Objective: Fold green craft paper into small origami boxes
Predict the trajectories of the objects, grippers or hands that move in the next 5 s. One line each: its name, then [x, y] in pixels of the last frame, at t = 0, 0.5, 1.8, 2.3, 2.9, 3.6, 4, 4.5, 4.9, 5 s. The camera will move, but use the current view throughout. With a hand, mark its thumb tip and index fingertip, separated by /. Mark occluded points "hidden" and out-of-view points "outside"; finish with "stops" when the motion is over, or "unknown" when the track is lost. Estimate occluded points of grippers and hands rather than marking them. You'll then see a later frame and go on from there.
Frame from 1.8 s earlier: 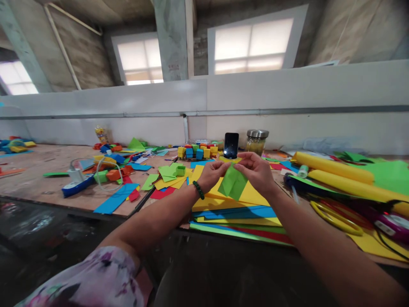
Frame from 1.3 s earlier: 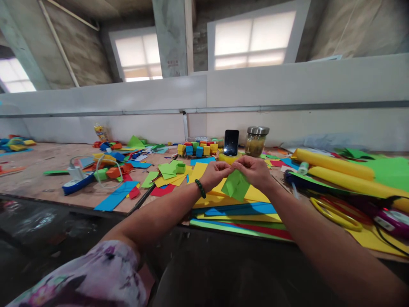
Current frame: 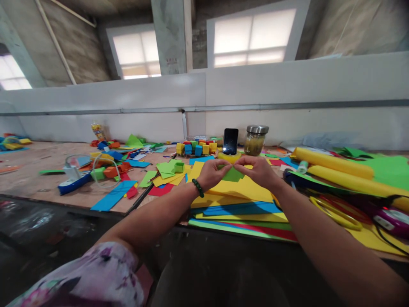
small green folded paper: [233, 174] [232, 171] [231, 165] [231, 166] [230, 173] [231, 175] [234, 174] [237, 177] stops
left hand: [232, 166]/[233, 168] [228, 162]/[229, 165] [231, 164]/[230, 165] [219, 163]/[232, 159] [236, 171]/[235, 171] [236, 174]/[247, 176] [241, 167]/[242, 175] [240, 168]/[241, 182] [249, 175]/[242, 179] [249, 174]/[242, 178]
right hand: [234, 166]/[235, 169] [239, 164]/[242, 169] [236, 165]/[235, 165] [244, 163]/[241, 160] [237, 168]/[233, 161] [238, 164]/[238, 164] [239, 162]/[241, 164] [240, 160]/[240, 166] [242, 158]/[244, 165] [243, 156]/[244, 163]

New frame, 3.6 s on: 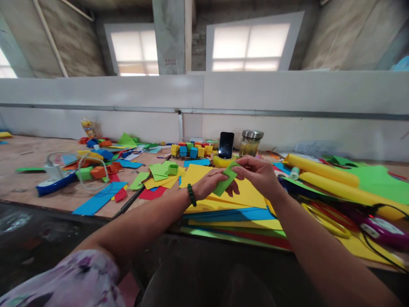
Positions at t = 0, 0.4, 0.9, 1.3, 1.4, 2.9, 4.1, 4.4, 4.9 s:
small green folded paper: [226, 180] [229, 179] [231, 182] [233, 179] [233, 179] [221, 189] [223, 192] [218, 193] [224, 192]
left hand: [231, 178]/[242, 181] [237, 172]/[237, 180] [236, 173]/[236, 187] [244, 181]/[237, 184] [244, 180]/[236, 183] [211, 189]/[215, 183] [204, 196]/[217, 202] [210, 200]/[217, 203] [206, 199]/[217, 202]
right hand: [233, 169]/[233, 169] [234, 167]/[237, 168] [236, 165]/[236, 171] [238, 162]/[239, 169] [239, 161]/[239, 168] [228, 181]/[232, 188] [225, 183]/[232, 182] [219, 195]/[229, 198] [235, 191]/[249, 191]

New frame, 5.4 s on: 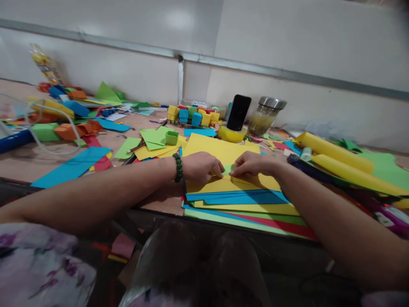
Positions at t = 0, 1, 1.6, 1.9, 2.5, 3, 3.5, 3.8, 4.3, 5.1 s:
small green folded paper: [227, 171] [225, 168] [219, 164] [225, 164] [222, 166] [220, 161] [219, 157] [217, 159] [224, 159] [223, 161]
left hand: [212, 176]/[223, 182] [219, 172]/[222, 164] [211, 159]/[222, 151] [219, 170]/[217, 165] [213, 166]/[214, 164] [207, 152]/[217, 146] [205, 156]/[211, 139] [203, 151]/[213, 140] [211, 170]/[220, 172] [200, 165]/[212, 170]
right hand: [230, 175]/[242, 176] [231, 169]/[231, 164] [228, 163]/[228, 172] [227, 176]/[227, 162] [231, 168]/[231, 167] [232, 168]/[231, 164] [234, 162]/[236, 164] [227, 160]/[226, 155] [225, 165]/[230, 152] [237, 167]/[241, 150]

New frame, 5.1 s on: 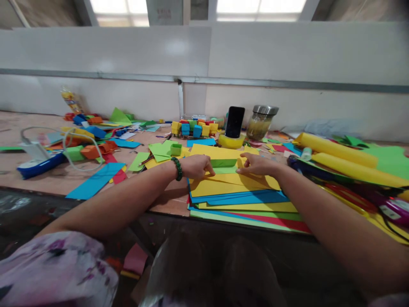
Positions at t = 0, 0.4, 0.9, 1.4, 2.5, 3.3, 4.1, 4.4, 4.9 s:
small green folded paper: [224, 166] [223, 166] [218, 153] [219, 165] [221, 169] [220, 169] [221, 170] [221, 169] [223, 167]
left hand: [202, 171]/[214, 175] [203, 164]/[209, 167] [214, 161]/[218, 146] [208, 166]/[211, 166] [216, 171]/[216, 156] [209, 171]/[212, 164] [210, 173]/[214, 152] [211, 175]/[215, 161] [223, 155]/[222, 158]
right hand: [237, 171]/[240, 155] [240, 169]/[241, 158] [221, 170]/[219, 164] [235, 166]/[232, 170] [219, 171]/[226, 161] [229, 168]/[233, 159] [233, 171]/[237, 156] [233, 165]/[233, 157] [231, 162]/[230, 166]

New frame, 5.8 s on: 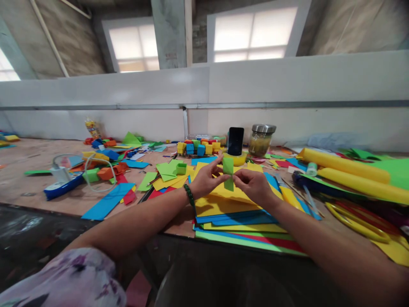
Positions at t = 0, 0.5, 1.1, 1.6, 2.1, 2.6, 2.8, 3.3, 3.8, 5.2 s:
small green folded paper: [228, 174] [224, 171] [220, 187] [222, 185] [222, 184] [223, 186] [223, 186] [224, 187] [226, 188] [227, 189]
left hand: [233, 178]/[228, 156] [232, 173]/[233, 171] [237, 183]/[236, 186] [236, 178]/[237, 186] [226, 172]/[231, 189] [228, 175]/[235, 187] [227, 175]/[238, 186] [228, 176]/[241, 188] [237, 178]/[239, 189] [235, 185]/[233, 185]
right hand: [231, 177]/[235, 184] [227, 181]/[232, 177] [231, 174]/[235, 181] [233, 173]/[235, 177] [233, 176]/[236, 173] [239, 174]/[236, 173] [239, 175]/[238, 175] [235, 173]/[236, 176] [235, 173]/[237, 175] [238, 176]/[237, 174]

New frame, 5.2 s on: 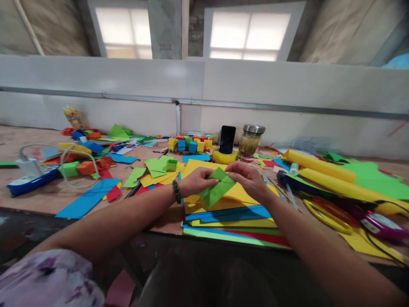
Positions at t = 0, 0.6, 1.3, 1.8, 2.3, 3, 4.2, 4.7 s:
left hand: [225, 183]/[223, 182] [223, 178]/[221, 180] [226, 187]/[225, 186] [230, 176]/[233, 186] [229, 196]/[236, 194] [235, 180]/[237, 190] [231, 177]/[234, 184] [232, 177]/[234, 185]
right hand: [228, 174]/[227, 172] [222, 174]/[227, 179] [225, 185]/[225, 182] [226, 177]/[231, 178] [225, 177]/[227, 169] [226, 175]/[228, 169] [229, 170]/[234, 179] [228, 170]/[233, 179]

